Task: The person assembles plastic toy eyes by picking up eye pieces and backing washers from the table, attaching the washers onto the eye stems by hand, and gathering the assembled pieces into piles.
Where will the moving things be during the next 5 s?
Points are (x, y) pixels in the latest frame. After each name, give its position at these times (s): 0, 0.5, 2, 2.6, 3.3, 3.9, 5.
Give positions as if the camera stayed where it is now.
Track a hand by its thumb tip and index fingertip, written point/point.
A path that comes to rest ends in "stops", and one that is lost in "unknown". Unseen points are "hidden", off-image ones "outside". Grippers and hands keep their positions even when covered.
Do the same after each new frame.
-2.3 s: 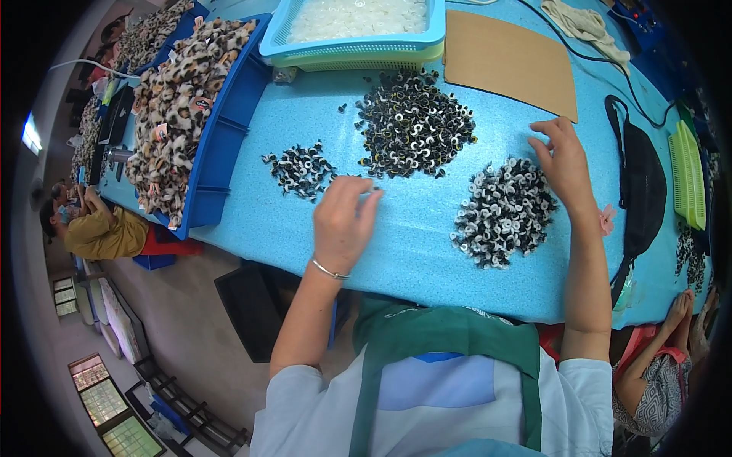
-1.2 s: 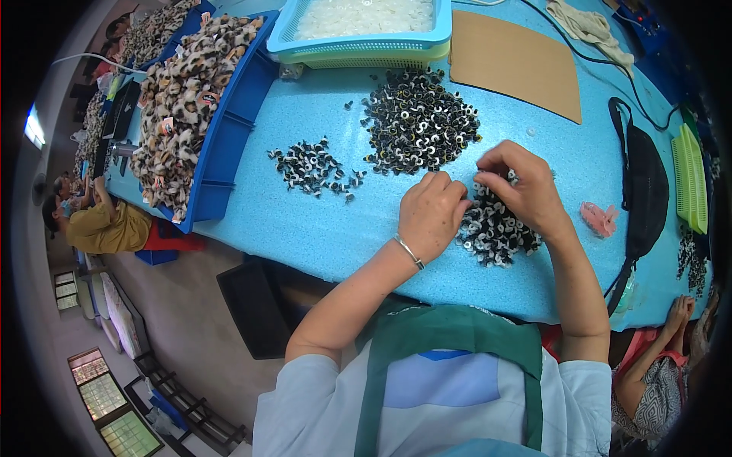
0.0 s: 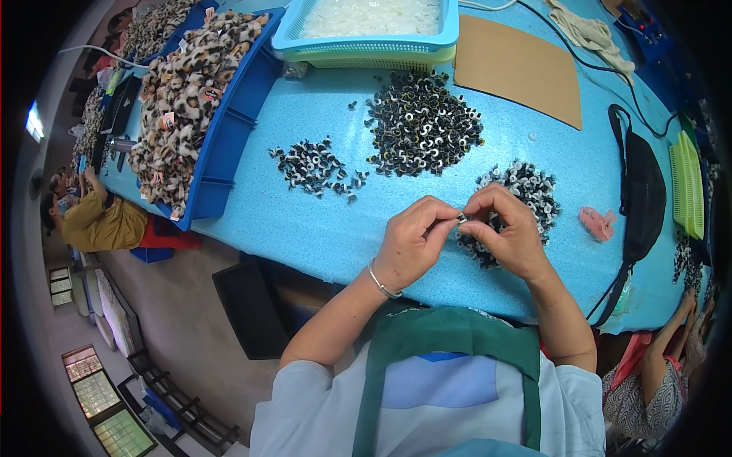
plastic toy eye with stem: (460, 216) (443, 234) hidden hidden hidden hidden hidden
black ring washer: (463, 219) (445, 233) hidden hidden hidden hidden hidden
plastic toy eye with stem: hidden hidden hidden hidden (467, 239) (464, 214) (473, 206)
black ring washer: hidden hidden hidden hidden (455, 184) (482, 227) (474, 215)
left hand: (452, 222)/(454, 213) (440, 236)/(442, 224) (414, 198)/(417, 177) (450, 211)/(450, 198) (460, 246)/(461, 236) (458, 218)/(457, 208) (467, 203)/(468, 204)
right hand: (465, 228)/(469, 216) (449, 232)/(454, 223) (420, 122)/(408, 105) (465, 189)/(457, 179) (463, 188)/(464, 179) (486, 231)/(493, 222) (485, 215)/(486, 210)

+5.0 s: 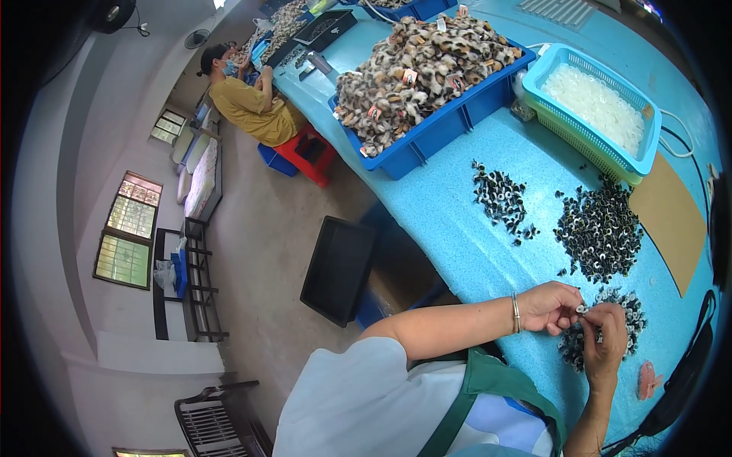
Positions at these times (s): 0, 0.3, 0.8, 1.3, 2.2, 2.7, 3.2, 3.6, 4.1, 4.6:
plastic toy eye with stem: (581, 308) (586, 309) (586, 313) (563, 324) (536, 282) (563, 305) (564, 299) (561, 303) (548, 303) hidden
black ring washer: (581, 315) (583, 314) (574, 320) (564, 326) (569, 308) (566, 308) (564, 308) (561, 305) (548, 305) hidden
left hand: (579, 304)/(578, 305) (584, 306)/(581, 312) (579, 312)/(581, 319) (561, 323)/(566, 321) (540, 272)/(555, 273) (561, 301)/(575, 288) (562, 298)/(577, 279) (560, 301)/(574, 269) (544, 300)/(549, 296) (522, 248)/(531, 242)
right hand: (586, 320)/(592, 316) (588, 319)/(594, 313) (585, 319)/(593, 311) (569, 327)/(575, 319) (572, 314)/(575, 304) (564, 312)/(573, 301) (562, 315)/(571, 306) (562, 312)/(571, 301) (549, 313)/(554, 302) (566, 292)/(569, 284)

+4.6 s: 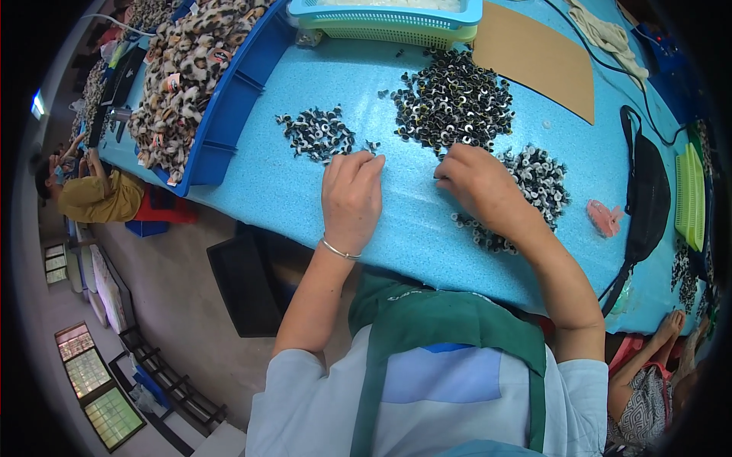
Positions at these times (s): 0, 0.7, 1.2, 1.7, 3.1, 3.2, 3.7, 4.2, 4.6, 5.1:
black ring washer: (437, 179) (481, 217) (458, 219) (458, 216) hidden hidden hidden hidden hidden hidden
black ring washer: hidden hidden hidden hidden (450, 166) (450, 176) (461, 211) (445, 209) hidden hidden
left hand: (374, 169)/(379, 158) (442, 214)/(455, 206) (449, 210)/(447, 202) (449, 211)/(448, 207) (446, 212)/(443, 210) (440, 212)/(438, 210) (448, 212)/(448, 210) (441, 215)/(438, 209) (409, 182)/(400, 164) (377, 160)/(382, 149)
right hand: (451, 183)/(449, 174) (488, 221)/(487, 210) (462, 227)/(464, 216) (462, 224)/(465, 215) (451, 166)/(457, 158) (458, 176)/(460, 168) (465, 216)/(466, 208) (450, 212)/(448, 200) (419, 135)/(412, 117) (443, 122)/(437, 113)

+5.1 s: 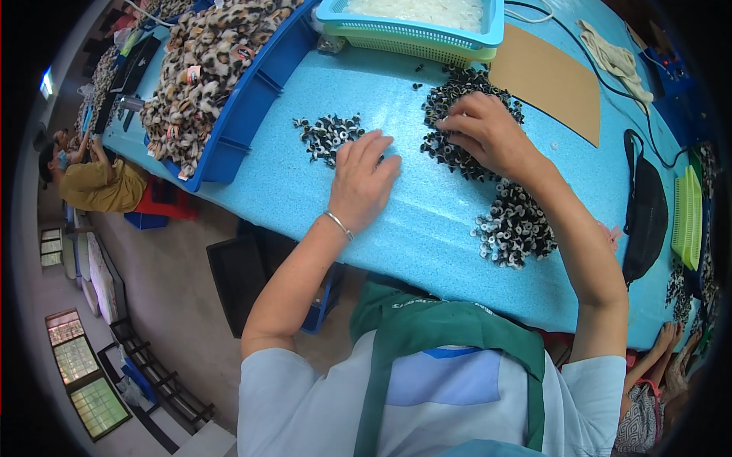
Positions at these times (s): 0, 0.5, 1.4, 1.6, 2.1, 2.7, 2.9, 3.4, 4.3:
plastic toy eye with stem: hidden hidden (469, 199) (473, 206) (472, 221) (469, 227) (467, 227) (454, 213) hidden
black ring washer: hidden (470, 173) (474, 198) (482, 211) (480, 239) (472, 233) (469, 229) (455, 213) hidden
left hand: (392, 169)/(398, 159) (460, 193)/(466, 183) (463, 201)/(464, 193) (466, 215)/(469, 207) (461, 224)/(464, 217) (464, 228)/(466, 223) (460, 228)/(463, 224) (448, 216)/(445, 208) (466, 213)/(466, 211)
right hand: (459, 138)/(453, 128) (484, 179)/(481, 172) (481, 205)/(480, 191) (491, 215)/(490, 204) (486, 243)/(488, 233) (474, 242)/(476, 229) (472, 236)/(473, 220) (471, 212)/(466, 200) (482, 192)/(483, 184)

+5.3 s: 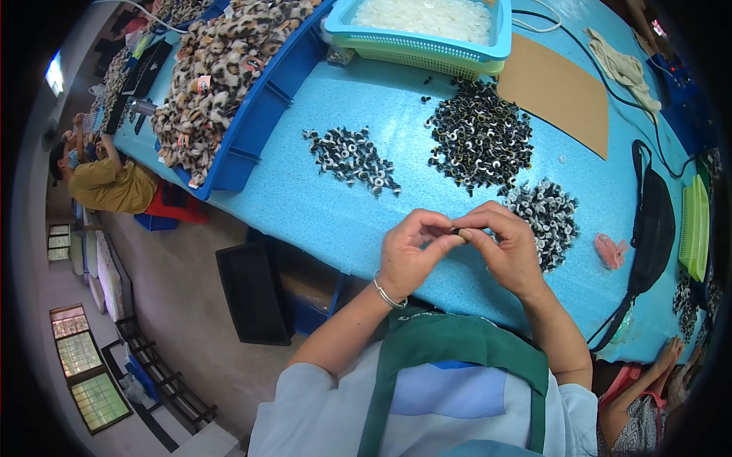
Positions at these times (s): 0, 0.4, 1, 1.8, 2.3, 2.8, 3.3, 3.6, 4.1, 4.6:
plastic toy eye with stem: hidden hidden (486, 233) (472, 239) hidden hidden hidden hidden hidden hidden
black ring washer: hidden hidden (503, 244) (474, 240) hidden hidden hidden hidden hidden hidden
plastic toy eye with stem: hidden hidden hidden hidden hidden (497, 231) (489, 229) (478, 231) (487, 235) (478, 211)
black ring washer: hidden hidden hidden hidden hidden (524, 211) (502, 242) (485, 241) (486, 239) (478, 213)
left hand: (453, 236)/(450, 226) (410, 198)/(412, 184) (480, 237)/(478, 233) (468, 242)/(465, 239) (404, 191)/(408, 185) (488, 236)/(493, 226) (480, 229)/(483, 224) (474, 219)/(475, 222) (483, 222)/(482, 231) (472, 199)/(477, 206)
right hand: (467, 232)/(464, 222) (470, 191)/(485, 188) (509, 250)/(512, 239) (478, 244)/(482, 234) (476, 184)/(480, 178) (532, 219)/(527, 206) (508, 248)/(507, 238) (493, 249)/(494, 240) (494, 243)/(497, 231) (486, 220)/(489, 209)

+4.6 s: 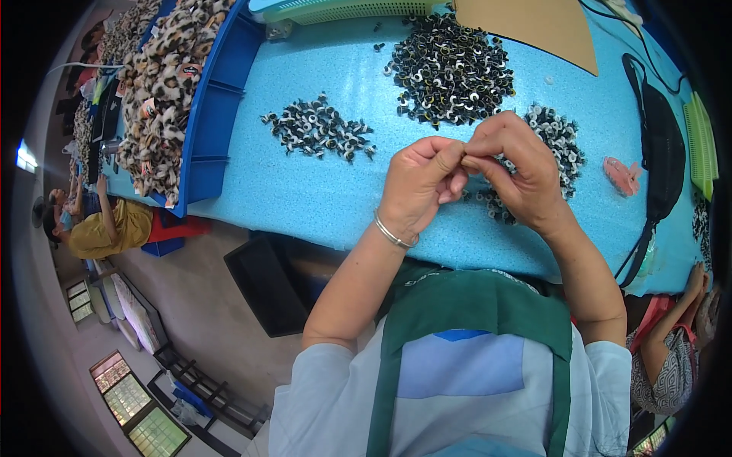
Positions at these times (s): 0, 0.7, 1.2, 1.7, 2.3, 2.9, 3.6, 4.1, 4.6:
plastic toy eye with stem: hidden (466, 194) (464, 185) (460, 184) (463, 190) (387, 152) (392, 156) (392, 156) hidden
black ring washer: hidden hidden (487, 200) (467, 193) (471, 194) (388, 152) (392, 156) (392, 156) hidden
plastic toy eye with stem: hidden hidden hidden hidden hidden hidden (480, 164) (454, 169) (437, 163)
black ring washer: hidden hidden hidden hidden hidden hidden (491, 153) (460, 173) (438, 165)
left hand: (454, 142)/(463, 149) (452, 190)/(460, 174) (460, 191)/(460, 183) (453, 178)/(457, 173) (449, 189)/(457, 181) (388, 156)/(388, 144) (469, 172)/(467, 167) (453, 171)/(450, 167) (434, 165)/(434, 160)
right hand: (474, 163)/(475, 150) (491, 127)/(496, 122) (492, 201)/(493, 190) (469, 194)/(472, 187) (464, 193)/(470, 181) (493, 118)/(505, 116) (498, 161)/(497, 152) (469, 181)/(470, 175) (446, 175)/(455, 166)

